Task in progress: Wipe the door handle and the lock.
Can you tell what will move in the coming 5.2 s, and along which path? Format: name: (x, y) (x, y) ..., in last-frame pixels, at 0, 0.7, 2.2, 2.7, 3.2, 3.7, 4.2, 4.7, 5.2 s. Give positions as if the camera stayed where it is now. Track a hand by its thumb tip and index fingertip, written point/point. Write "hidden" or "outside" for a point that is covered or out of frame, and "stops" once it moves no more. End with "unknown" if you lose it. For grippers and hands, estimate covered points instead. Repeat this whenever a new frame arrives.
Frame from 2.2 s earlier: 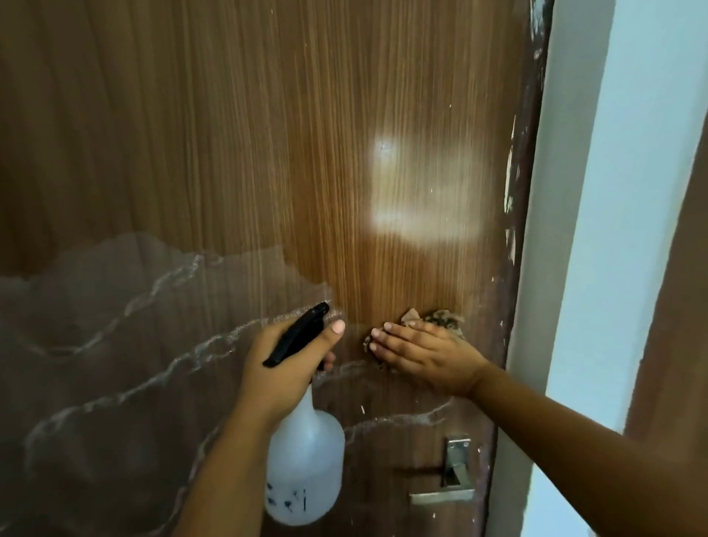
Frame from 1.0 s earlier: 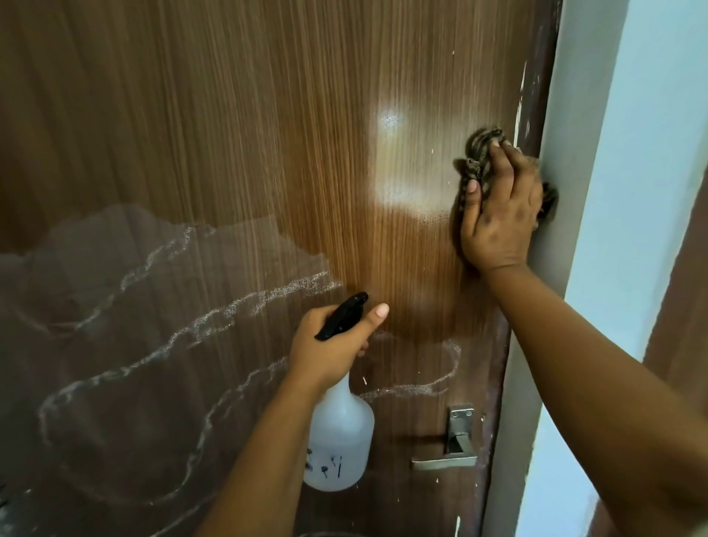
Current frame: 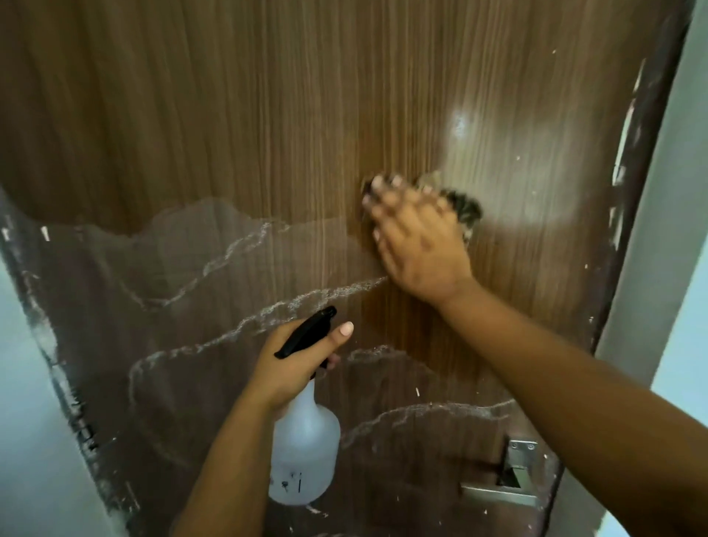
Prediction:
translucent spray bottle with black nozzle: (303, 423) (239, 435) (86, 405) (17, 425) outside outside outside outside outside
brown striped cloth: (431, 205) (327, 303) (221, 99) (208, 257) (161, 243) (118, 104) (107, 251) (56, 168) (52, 187)
left hand: (348, 329)/(344, 322) (284, 330)/(287, 325) (138, 322)/(139, 330) (68, 333)/(97, 342) (30, 319)/(70, 342) (2, 305)/(34, 318) outside/(17, 313) outside/(7, 330) (3, 302)/(11, 326)
right hand: (384, 227)/(377, 187) (309, 337)/(286, 321) (185, 132)/(177, 99) (182, 279)/(163, 245) (127, 276)/(105, 244) (89, 135)/(89, 95) (87, 300)/(73, 289) (32, 206)/(19, 169) (35, 236)/(17, 210)

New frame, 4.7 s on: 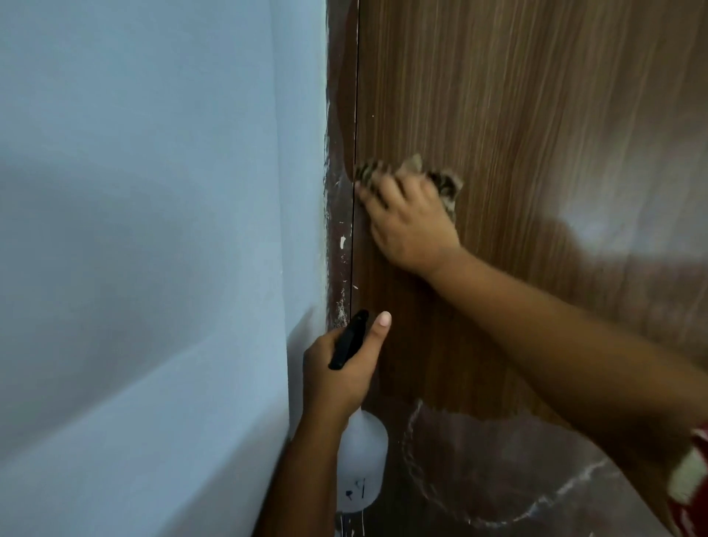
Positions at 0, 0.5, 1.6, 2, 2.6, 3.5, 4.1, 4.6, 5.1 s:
translucent spray bottle with black nozzle: (358, 430) (355, 432) (454, 487) (477, 489) (633, 532) outside outside outside outside
brown striped cloth: (412, 183) (394, 202) outside (518, 395) outside outside outside outside outside
left hand: (382, 319)/(372, 353) (378, 324)/(373, 348) (490, 385)/(480, 403) (509, 392)/(498, 396) (666, 438)/(648, 447) outside outside outside outside
right hand: (377, 221)/(370, 182) (367, 251)/(351, 222) outside (479, 408)/(480, 369) outside outside outside outside outside

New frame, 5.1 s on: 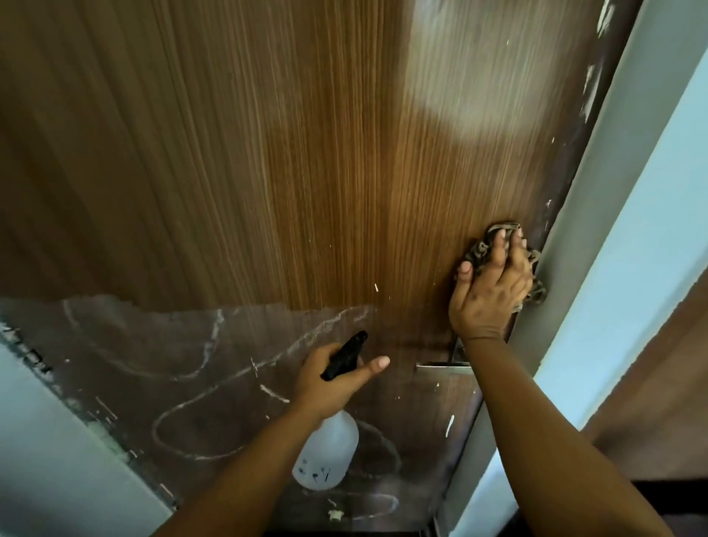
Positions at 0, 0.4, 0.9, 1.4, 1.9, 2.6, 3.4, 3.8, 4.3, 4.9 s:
translucent spray bottle with black nozzle: (330, 428) (316, 392) (307, 407) (294, 445) (260, 467) (226, 466) (167, 488) (126, 495) (96, 487) (40, 483)
brown striped cloth: (500, 257) (392, 307) (404, 303) (418, 299) (355, 358) (318, 284) (253, 277) (213, 259) (244, 377) (190, 375)
left hand: (387, 359)/(361, 373) (353, 305)/(347, 325) (362, 327)/(354, 328) (340, 371)/(322, 385) (310, 375)/(300, 377) (256, 378)/(256, 394) (202, 401)/(196, 402) (183, 414)/(173, 421) (157, 413)/(151, 401) (98, 404)/(91, 390)
right hand: (473, 259)/(507, 232) (359, 316)/(430, 302) unknown

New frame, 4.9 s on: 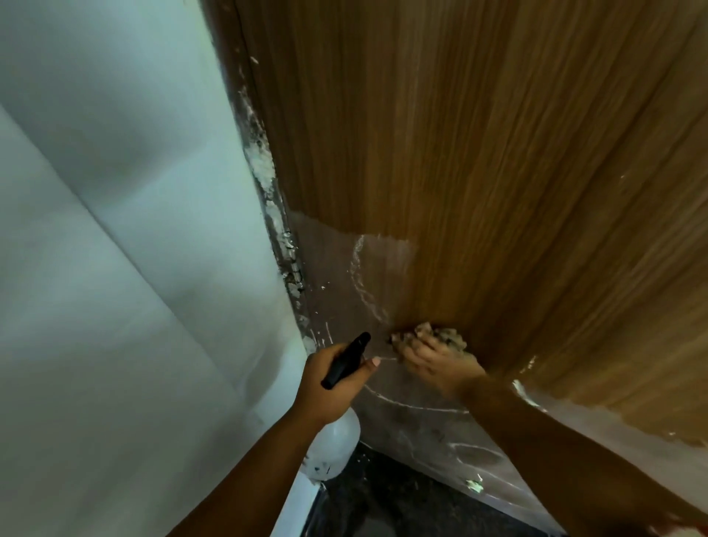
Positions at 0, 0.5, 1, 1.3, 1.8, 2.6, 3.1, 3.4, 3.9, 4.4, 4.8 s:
translucent spray bottle with black nozzle: (335, 426) (315, 417) (290, 394) (284, 389) (274, 389) (265, 330) (269, 330) (269, 339) (284, 366) (283, 417) (291, 386)
brown striped cloth: (431, 339) (436, 202) (376, 307) (366, 170) (344, 268) (377, 165) (320, 128) (356, 294) (357, 307) (417, 344) (331, 306)
left hand: (376, 358)/(372, 341) (351, 344)/(348, 343) (311, 310)/(307, 327) (310, 312)/(305, 324) (307, 312)/(299, 319) (279, 226)/(282, 258) (277, 243)/(271, 264) (282, 254)/(280, 262) (318, 286)/(313, 276) (309, 333)/(294, 345) (314, 308)/(305, 307)
right hand: (426, 354)/(415, 335) (392, 215)/(377, 176) (372, 344)/(362, 322) (327, 184)/(312, 140) (335, 301)/(309, 267) (338, 177)/(327, 130) (280, 152)/(256, 110) (330, 320)/(315, 291) (347, 342)/(336, 319) (402, 359)/(382, 335) (316, 333)/(295, 316)

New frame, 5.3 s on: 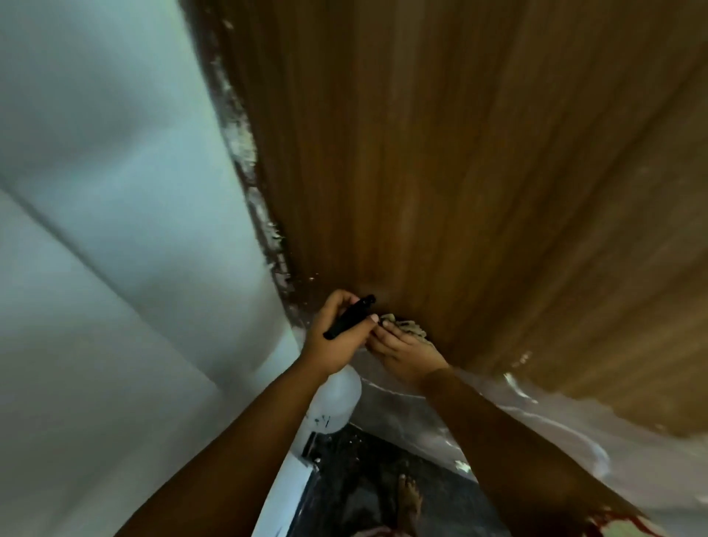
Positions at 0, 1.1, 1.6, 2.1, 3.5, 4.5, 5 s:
translucent spray bottle with black nozzle: (336, 383) (574, 462) (648, 492) outside outside outside outside
brown striped cloth: (405, 328) outside outside outside outside outside outside
left hand: (375, 318)/(362, 308) (684, 438)/(651, 424) outside outside outside outside outside
right hand: (395, 362)/(383, 341) outside unknown

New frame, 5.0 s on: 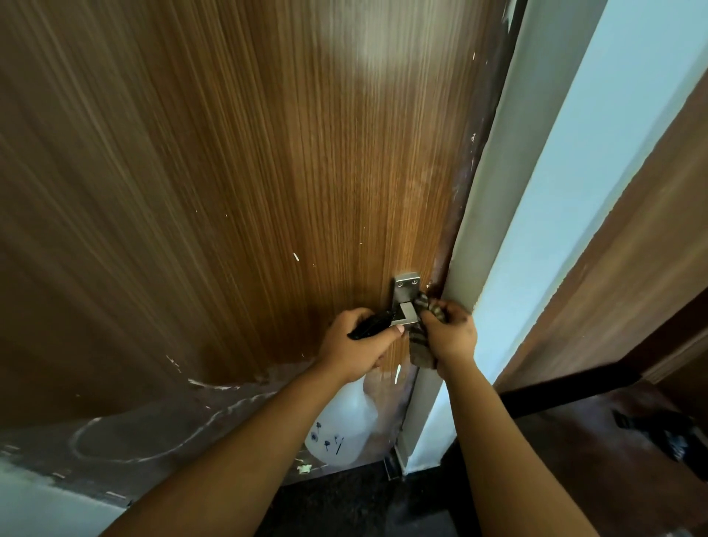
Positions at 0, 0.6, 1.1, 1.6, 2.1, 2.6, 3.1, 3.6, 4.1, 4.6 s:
translucent spray bottle with black nozzle: (345, 402) (341, 401) (339, 402) (339, 402) (343, 403) (343, 402) (342, 400) (323, 405) (288, 413) (269, 427)
brown striped cloth: (425, 330) (418, 333) (396, 356) (428, 308) (429, 271) (430, 273) (427, 304) (424, 348) (376, 357) (358, 358)
left hand: (401, 325)/(390, 330) (401, 324)/(389, 328) (399, 323)/(388, 329) (402, 328)/(391, 329) (400, 329)/(393, 326) (395, 335)/(393, 327) (389, 336)/(390, 327) (365, 338)/(362, 324) (330, 345)/(328, 339) (311, 364)/(303, 362)
right hand: (420, 307)/(426, 304) (419, 323)/(425, 322) (406, 331)/(406, 328) (424, 289)/(428, 280) (412, 297)/(400, 280) (424, 297)/(412, 277) (419, 278)/(417, 262) (425, 319)/(421, 304) (390, 336)/(399, 336) (351, 366)/(382, 338)

